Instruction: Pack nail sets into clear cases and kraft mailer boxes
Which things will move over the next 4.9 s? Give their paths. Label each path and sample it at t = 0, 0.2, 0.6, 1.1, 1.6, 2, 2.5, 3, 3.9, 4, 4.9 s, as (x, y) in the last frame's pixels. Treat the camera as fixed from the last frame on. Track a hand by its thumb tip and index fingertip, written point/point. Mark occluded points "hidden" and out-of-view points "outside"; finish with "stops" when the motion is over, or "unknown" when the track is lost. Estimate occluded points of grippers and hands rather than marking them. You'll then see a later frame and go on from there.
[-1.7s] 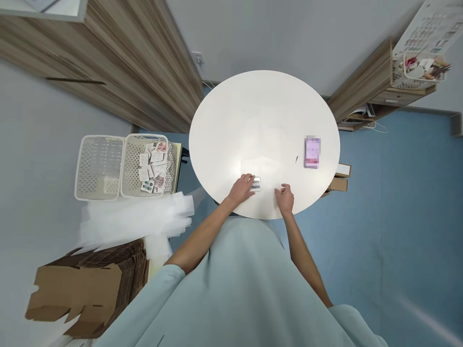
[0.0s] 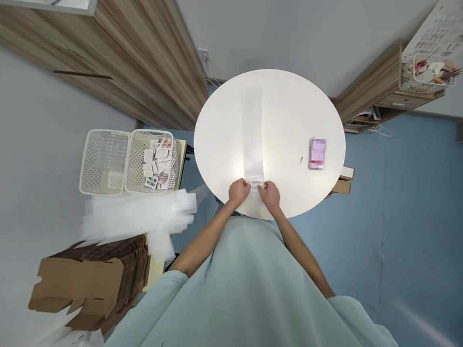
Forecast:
white foam wrapping sheet: (252, 141) (252, 141) (256, 147) (254, 148) (253, 141) (253, 141) (253, 145) (256, 148) (257, 146) (256, 147) (253, 160)
left hand: (248, 185)/(248, 187) (247, 185)/(248, 181) (253, 201)/(259, 185) (252, 197)/(257, 186) (248, 181)/(244, 174) (247, 177)/(242, 168) (254, 186)/(254, 173) (249, 185)/(249, 178) (247, 172)/(256, 166) (249, 175)/(256, 169) (249, 179)/(243, 184)
right hand: (260, 186)/(263, 185) (259, 185)/(262, 185) (259, 185)/(261, 187) (267, 197)/(257, 186) (261, 180)/(260, 178) (261, 177)/(262, 174) (256, 184)/(255, 173) (256, 184)/(257, 179) (255, 178)/(253, 165) (255, 180)/(253, 167) (259, 178)/(258, 179)

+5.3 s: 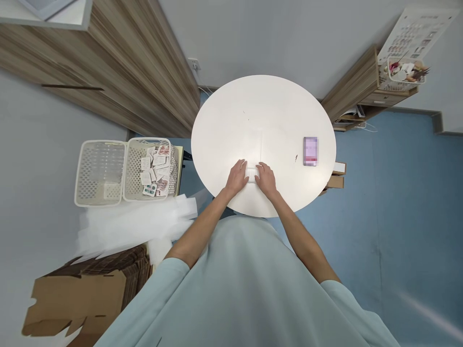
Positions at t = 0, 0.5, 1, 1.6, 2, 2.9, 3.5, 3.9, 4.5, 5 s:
white foam wrapping sheet: (252, 159) (250, 168) (249, 166) (250, 167) (249, 175) (249, 172) (247, 185) (247, 178) (246, 178) (222, 189)
left hand: (248, 177)/(248, 164) (250, 194)/(250, 179) (246, 182)/(243, 187) (244, 174)/(249, 167) (246, 196)/(248, 183) (243, 174)/(243, 167) (243, 196)/(249, 185) (248, 180)/(247, 180) (246, 179)/(235, 176) (219, 193)/(214, 189)
right hand: (255, 175)/(256, 165) (252, 194)/(253, 181) (256, 183)/(256, 183) (255, 176)/(252, 170) (254, 194)/(251, 183) (255, 174)/(255, 168) (247, 195)/(247, 186) (252, 178)/(249, 176) (253, 181)/(252, 177) (225, 199)/(226, 191)

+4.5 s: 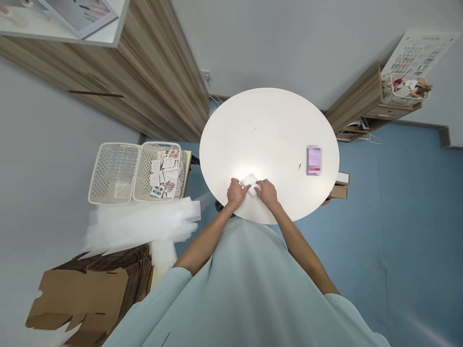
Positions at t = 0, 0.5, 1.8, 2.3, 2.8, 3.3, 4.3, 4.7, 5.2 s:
white foam wrapping sheet: (250, 184) (226, 194) stops
kraft cardboard mailer box: (82, 301) (82, 301) (82, 301) (81, 307) (70, 315) outside (266, 182) stops
left hand: (249, 185)/(239, 182) (223, 197)/(219, 193) (124, 301)/(120, 295) (108, 306)/(119, 295) outside/(66, 332) outside (258, 203)/(268, 201) (253, 206)/(259, 195) (250, 203)/(254, 200)
right hand: (256, 188)/(256, 183) (229, 203)/(230, 195) (140, 289)/(139, 276) (126, 307)/(121, 298) (138, 301)/(135, 297) (51, 320)/(84, 301) (297, 198)/(293, 200) (292, 189)/(294, 182) (275, 179)/(277, 169)

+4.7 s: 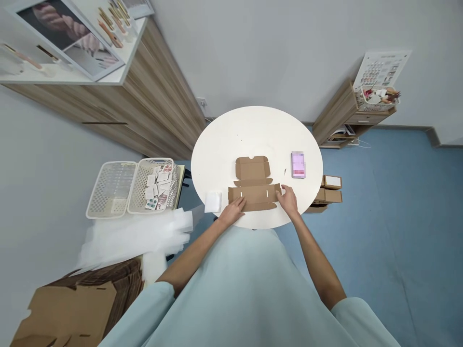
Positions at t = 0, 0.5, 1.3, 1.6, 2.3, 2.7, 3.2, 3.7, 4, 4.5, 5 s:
left hand: (243, 212)/(248, 201) (239, 209)/(243, 207) (237, 201)/(236, 186) (238, 198)/(242, 194) (239, 197)/(237, 196) (241, 199)/(240, 198) (240, 201)/(240, 201) (241, 203)/(243, 192) (244, 200)/(243, 186) stops
right hand: (277, 192)/(279, 186) (261, 184)/(263, 175) (258, 205)/(264, 181) (258, 204)/(264, 183) (258, 205)/(264, 183) (258, 208)/(264, 184) (277, 200)/(281, 195) (272, 203)/(272, 200) (264, 201)/(266, 201) (266, 198)/(268, 199) (269, 198)/(268, 201)

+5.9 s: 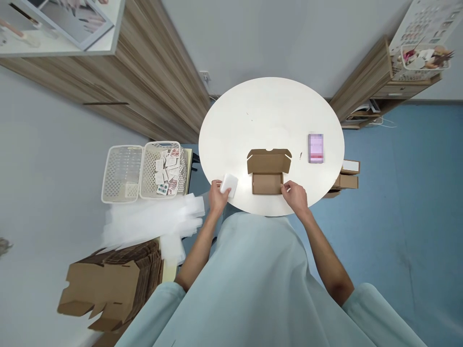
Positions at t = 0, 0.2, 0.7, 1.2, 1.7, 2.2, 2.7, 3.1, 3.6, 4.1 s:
white foam wrapping sheet: (229, 186) (241, 190) (265, 186) (267, 182) (266, 184) (266, 184) (266, 184) (266, 184) (266, 184) hidden
kraft cardboard mailer box: (268, 173) (268, 172) (268, 172) (268, 172) (268, 172) (268, 172) (266, 183) (266, 184) (265, 189) (263, 196)
left hand: (229, 189)/(223, 183) (239, 192)/(237, 184) (263, 185)/(260, 176) (263, 185)/(262, 176) (250, 173)/(243, 163) (253, 167)/(250, 155) (252, 183)/(251, 173) (253, 189)/(252, 177) (251, 194)/(251, 181) (249, 205)/(253, 195)
right hand: (282, 186)/(282, 189) (274, 187)/(273, 185) (273, 187)/(272, 178) (274, 182)/(274, 179) (286, 166)/(293, 159) (284, 164)/(287, 154) (281, 184)/(284, 172) (279, 189)/(282, 175) (282, 195)/(284, 182) (279, 207)/(279, 195)

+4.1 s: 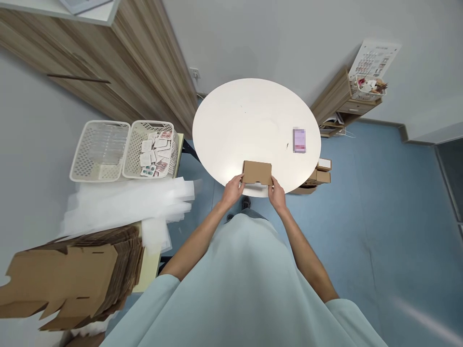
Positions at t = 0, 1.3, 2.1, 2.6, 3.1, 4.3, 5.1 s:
left hand: (243, 183)/(246, 174) (259, 178)/(262, 175) (242, 179)/(245, 172) (239, 189)/(243, 187) (240, 189)/(242, 186) (245, 176)/(245, 173) (250, 171)/(247, 168)
right hand: (270, 184)/(269, 175) (277, 171)/(272, 165) (275, 180)/(272, 174) (271, 190)/(268, 192) (264, 192)/(269, 190) (273, 180)/(269, 176) (275, 172)/(274, 170)

